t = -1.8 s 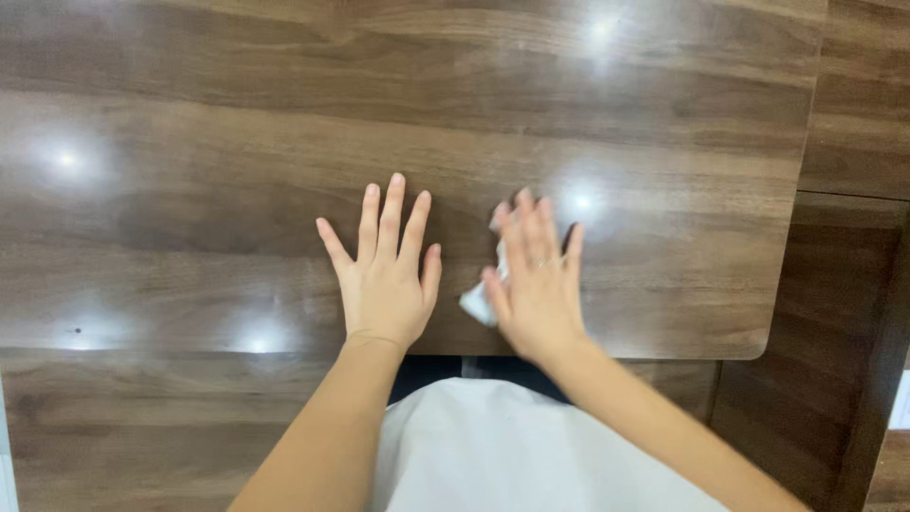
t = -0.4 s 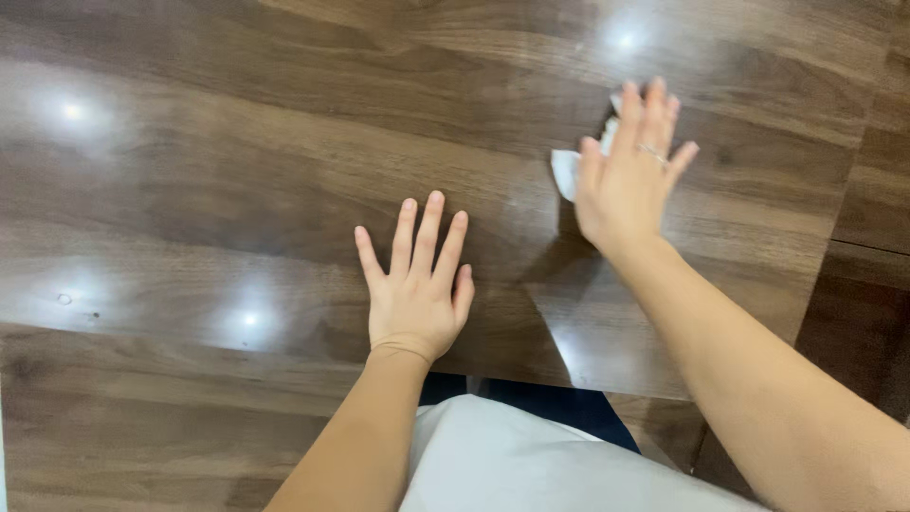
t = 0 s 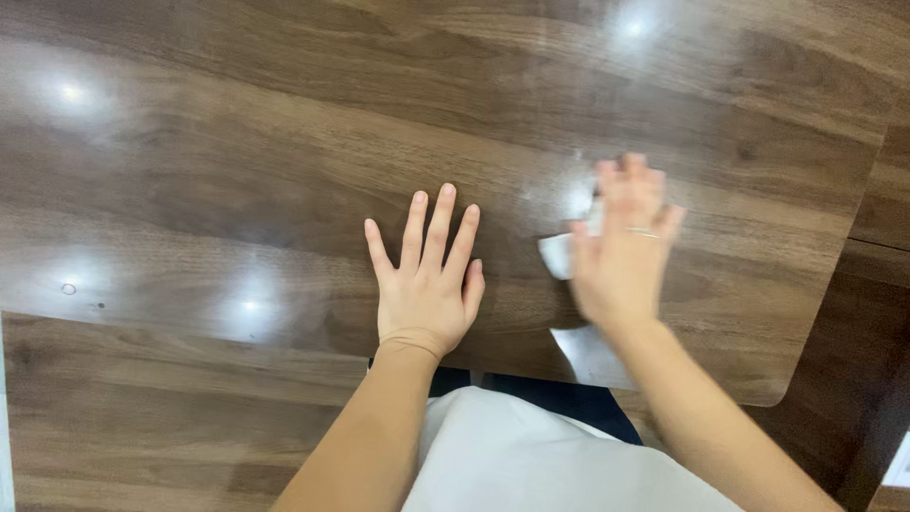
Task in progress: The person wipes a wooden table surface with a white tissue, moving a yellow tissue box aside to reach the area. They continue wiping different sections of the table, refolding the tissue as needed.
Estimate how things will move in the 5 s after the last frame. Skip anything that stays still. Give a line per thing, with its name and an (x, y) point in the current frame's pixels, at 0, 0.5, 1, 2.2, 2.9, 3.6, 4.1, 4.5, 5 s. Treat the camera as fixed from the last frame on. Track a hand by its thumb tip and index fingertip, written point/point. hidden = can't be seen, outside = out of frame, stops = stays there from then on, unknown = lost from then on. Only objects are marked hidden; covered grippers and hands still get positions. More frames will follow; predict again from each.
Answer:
white tissue: (580, 239) (594, 88) (676, 133) (620, 68) (640, 7) outside (632, 42) outside outside
left hand: (476, 263)/(475, 208) (476, 268)/(473, 210) (471, 276)/(467, 222) (519, 85)/(491, 6) (513, 94)/(487, 18) (508, 104)/(482, 31) (501, 117)/(476, 45) (494, 132)/(469, 66) (486, 146)/(462, 77)
right hand: (576, 220)/(609, 157) (598, 62)/outside (670, 122)/(722, 62) (595, 44)/outside outside outside (608, 37)/outside outside outside

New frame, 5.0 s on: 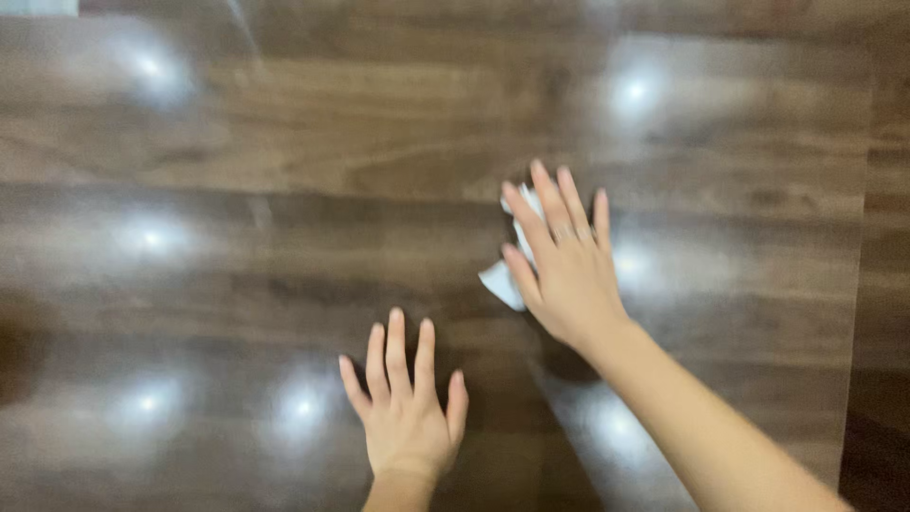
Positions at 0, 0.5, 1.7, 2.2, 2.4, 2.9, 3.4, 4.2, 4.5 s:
white tissue: (520, 250) (624, 92) (426, 111) (442, 172) (427, 189) (393, 223) (436, 188) (419, 207) (411, 216)
left hand: (456, 378)/(424, 324) (463, 372)/(430, 318) (482, 350)/(447, 294) (483, 354)/(451, 298) (484, 350)/(453, 296) (484, 355)/(451, 301) (482, 355)/(449, 299) (298, 399)/(252, 340) (303, 402)/(259, 344)
right hand: (504, 252)/(509, 185) (605, 87)/(651, 24) (383, 83)/(412, 3) (411, 162)/(408, 84) unknown

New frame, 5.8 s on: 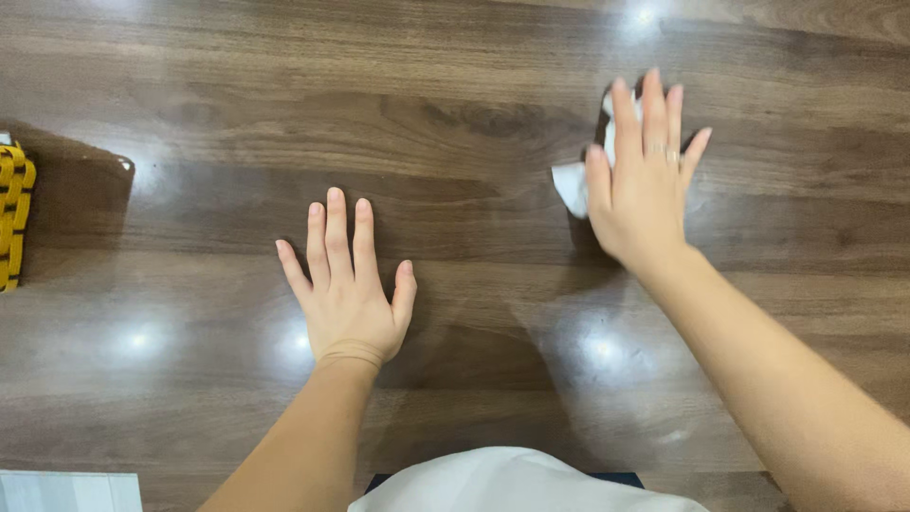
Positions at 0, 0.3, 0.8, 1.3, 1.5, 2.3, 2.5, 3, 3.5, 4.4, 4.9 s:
white tissue: (601, 156) (507, 158) (637, 177) (516, 277) (567, 265) (569, 297) (560, 231) (539, 343) (471, 277) (411, 347) (545, 336)
right hand: (582, 149)/(610, 76) (498, 159)/(512, 79) (625, 174)/(655, 107) (506, 279)/(501, 214) (555, 261)/(561, 198) (552, 297)/(553, 235) (545, 234)/(563, 167) (532, 337)/(534, 277) (468, 276)/(477, 210) (413, 349)/(397, 294) (535, 337)/(535, 281)

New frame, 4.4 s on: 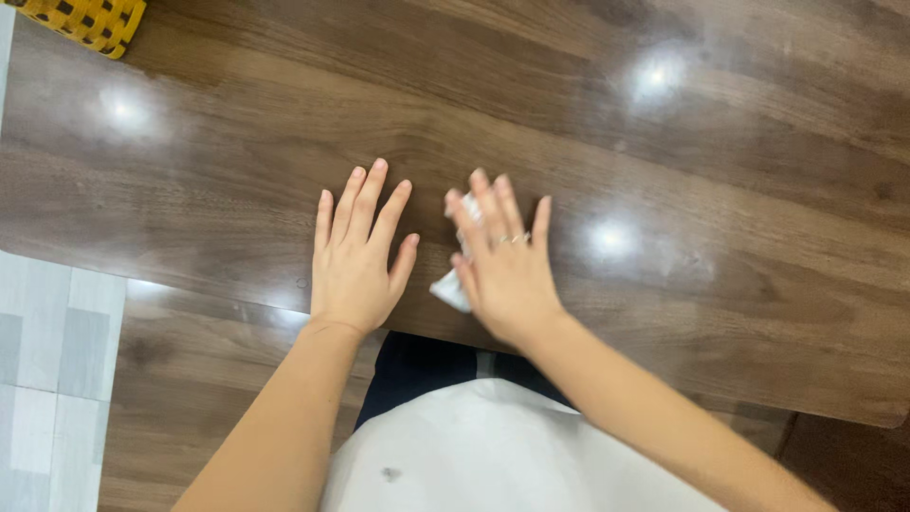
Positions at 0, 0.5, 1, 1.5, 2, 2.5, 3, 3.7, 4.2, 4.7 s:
white tissue: (464, 256) (593, 268) (457, 269) (492, 226) (416, 300) (406, 168) (401, 264) (317, 221) (328, 152) (294, 248)
left hand: (413, 237)/(406, 181) (417, 237)/(408, 180) (412, 230)/(407, 176) (381, 220)/(369, 183) (284, 217)/(248, 181) (241, 184)/(195, 144) (238, 190)/(196, 150) (246, 191)/(207, 153) (241, 172)/(208, 134) (96, 202)/(28, 175)
right hand: (463, 261)/(464, 197) (582, 270)/(594, 211) (454, 277)/(443, 215) (477, 230)/(486, 160) (412, 304)/(392, 243) (391, 171)/(402, 90) (401, 264)/(367, 208) (322, 234)/(284, 169) (309, 151)/(305, 59) (283, 248)/(248, 177)

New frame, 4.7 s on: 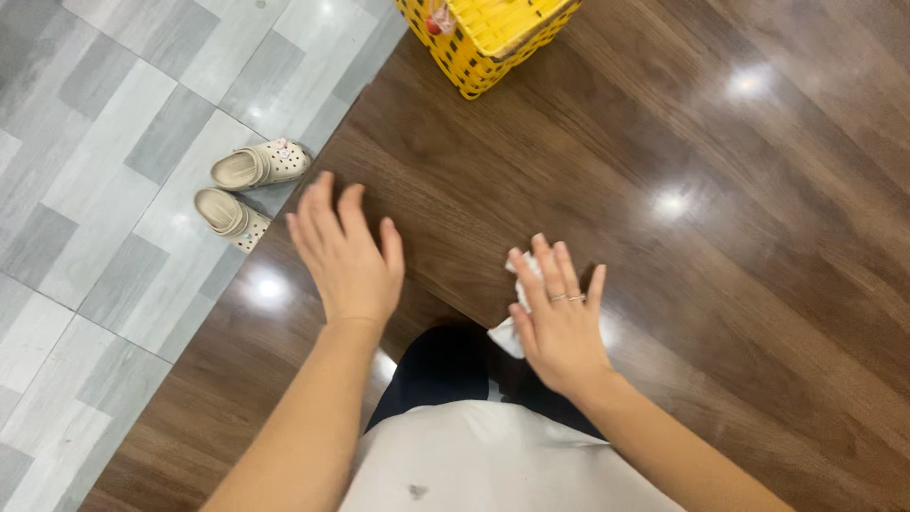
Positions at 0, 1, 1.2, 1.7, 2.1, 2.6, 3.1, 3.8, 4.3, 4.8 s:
white tissue: (522, 304) (385, 160) (415, 202) (573, 169) (542, 251) (592, 172) (626, 81) outside outside (594, 10)
left hand: (385, 215)/(354, 180) (346, 149)/(332, 144) (344, 154)/(331, 149) (340, 163)/(328, 158) (341, 176)/(316, 154) (547, 153)/(548, 96) (538, 171)/(538, 118) (520, 199)/(517, 151) (507, 209)/(507, 159) (520, 185)/(514, 141)
right hand: (505, 299)/(508, 238) (369, 158)/(356, 73) (408, 200)/(392, 126) (560, 163)/(594, 106) (531, 247)/(537, 185) (584, 153)/(616, 86) (616, 49)/outside outside outside outside

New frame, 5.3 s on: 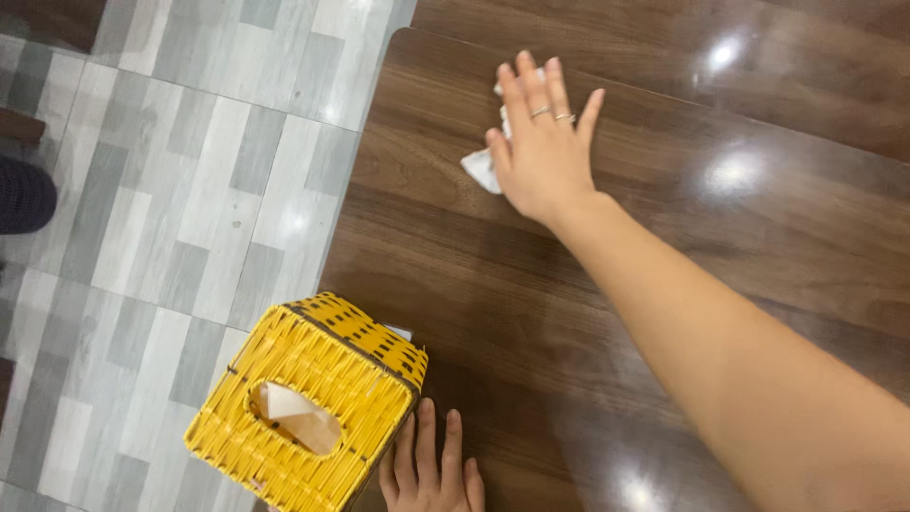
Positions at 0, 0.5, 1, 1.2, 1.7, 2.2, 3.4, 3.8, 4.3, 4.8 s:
white tissue: (502, 138) (588, 195) (491, 258) (557, 365) outside outside outside outside outside outside
left hand: (471, 450)/(452, 401) (470, 442)/(450, 393) (472, 450)/(452, 401) (467, 451)/(448, 403) (450, 442)/(432, 396) outside outside outside outside outside
right hand: (477, 121)/(493, 39) (560, 174)/(578, 95) (476, 252)/(469, 184) (548, 362)/(549, 303) outside outside outside outside outside outside

